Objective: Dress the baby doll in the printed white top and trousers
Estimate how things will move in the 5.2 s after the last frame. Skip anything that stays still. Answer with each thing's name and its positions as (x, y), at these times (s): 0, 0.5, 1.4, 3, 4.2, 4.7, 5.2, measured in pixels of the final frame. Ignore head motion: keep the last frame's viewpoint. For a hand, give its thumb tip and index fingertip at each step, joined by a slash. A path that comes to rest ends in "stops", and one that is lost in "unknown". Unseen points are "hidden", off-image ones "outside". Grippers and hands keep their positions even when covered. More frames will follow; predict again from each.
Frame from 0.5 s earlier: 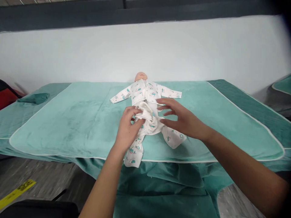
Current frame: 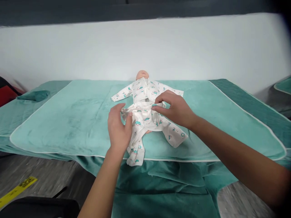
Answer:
printed white baby trousers: (146, 124) (148, 132) (152, 128) (156, 140) (154, 124) (159, 116) (154, 113)
left hand: (132, 114)/(129, 105) (144, 111)/(136, 113) (153, 115)/(147, 121) (159, 126)/(160, 125) (157, 105)/(156, 104) (163, 105)/(164, 98) (151, 94)/(153, 90)
right hand: (153, 108)/(156, 108) (151, 126)/(156, 124) (155, 103)/(154, 112) (161, 125)/(159, 125) (163, 105)/(160, 106) unknown

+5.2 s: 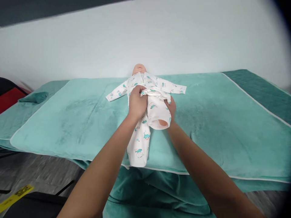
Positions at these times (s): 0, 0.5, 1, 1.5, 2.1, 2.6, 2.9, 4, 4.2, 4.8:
printed white baby trousers: (149, 119) (143, 120) (140, 124) (140, 123) (139, 122) (140, 122) (142, 116) (150, 111) (149, 111) (149, 114)
left hand: (145, 95)/(147, 91) (140, 98)/(139, 95) (138, 103)/(135, 103) (139, 103)/(135, 103) (139, 102)/(138, 102) (134, 99)/(132, 100) (143, 105)/(138, 100) (152, 103)/(153, 97) (151, 102)/(151, 101) (144, 100)/(144, 100)

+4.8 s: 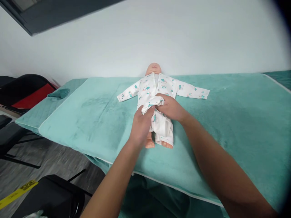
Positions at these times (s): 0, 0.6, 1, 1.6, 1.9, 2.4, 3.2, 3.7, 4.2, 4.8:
printed white baby trousers: (160, 121) (162, 138) (161, 144) (162, 147) (161, 147) (157, 139) (160, 140) (157, 143) (157, 135) (154, 129)
left hand: (156, 105)/(156, 105) (146, 141)/(148, 137) (144, 149)/(146, 148) (151, 150)/(149, 145) (150, 152)/(148, 147) (144, 134)/(142, 133) (149, 139)/(148, 134) (143, 137)/(144, 130) (133, 124)/(137, 129) (127, 95)/(133, 106)
right hand: (153, 106)/(153, 104) (157, 124)/(154, 121) (156, 127)/(153, 123) (152, 139)/(155, 134) (154, 138)/(156, 134) (155, 134)/(154, 128) (153, 133)/(152, 127) (156, 138)/(151, 130) (151, 124)/(152, 121) (151, 118)/(146, 115)

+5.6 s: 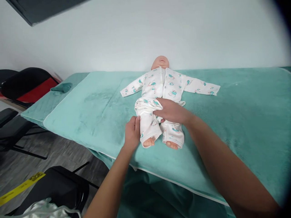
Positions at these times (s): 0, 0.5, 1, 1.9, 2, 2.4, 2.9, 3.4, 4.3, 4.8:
printed white baby trousers: (157, 124) (159, 121) (161, 124) (159, 122) (159, 122) (159, 122) (158, 123) (160, 119) (162, 120) (162, 120)
left hand: (139, 116)/(138, 126) (132, 104)/(134, 112) (156, 107)/(157, 91) (141, 108)/(140, 105) (140, 110)/(140, 106) (141, 110)/(141, 109) (139, 108)/(138, 112) (139, 108)/(140, 111) (145, 117)/(144, 113) (143, 114)/(144, 112)
right hand: (155, 113)/(152, 110) (155, 108)/(155, 109) (162, 101)/(166, 100) (175, 109)/(179, 109) (174, 110)/(175, 109) (171, 108)/(170, 109) (176, 116)/(177, 114) (177, 94)/(179, 93) (175, 97)/(175, 86) (174, 101)/(175, 104)

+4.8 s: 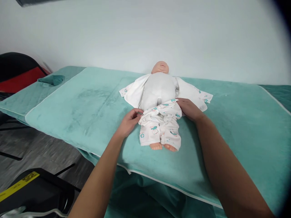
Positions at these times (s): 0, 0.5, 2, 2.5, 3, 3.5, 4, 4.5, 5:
printed white baby trousers: (161, 123) (160, 121) (157, 117) (158, 117) (157, 117) (158, 116) (158, 116) (158, 113) (159, 113)
right hand: (173, 105)/(173, 108) (177, 111)/(170, 105) (166, 102)/(164, 103) (165, 98)/(166, 99) (172, 97)/(171, 88) (173, 92)/(174, 89) (173, 88)/(175, 88) (171, 85)/(173, 87) (172, 78)/(174, 81)

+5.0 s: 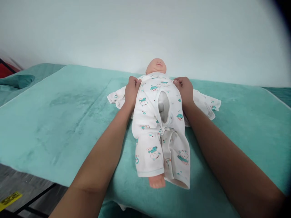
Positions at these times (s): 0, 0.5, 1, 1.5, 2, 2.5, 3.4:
printed white baby trousers: (161, 125) (161, 126) (163, 120) (161, 118) (161, 118) (161, 118) (160, 124)
baby doll: (159, 100) (158, 100) (160, 98) (160, 100) (159, 101) (160, 101) (159, 111)
left hand: (139, 81)/(138, 84) (143, 82)/(143, 86) (140, 75)/(139, 80) (141, 87)/(145, 80) (139, 100)/(142, 95) (141, 112)/(144, 107) (126, 129)/(134, 126)
right hand: (175, 81)/(176, 85) (170, 81)/(171, 86) (172, 75)/(176, 78) (173, 87)/(172, 82) (171, 96)/(170, 86) (169, 114)/(172, 98) (162, 167)/(155, 164)

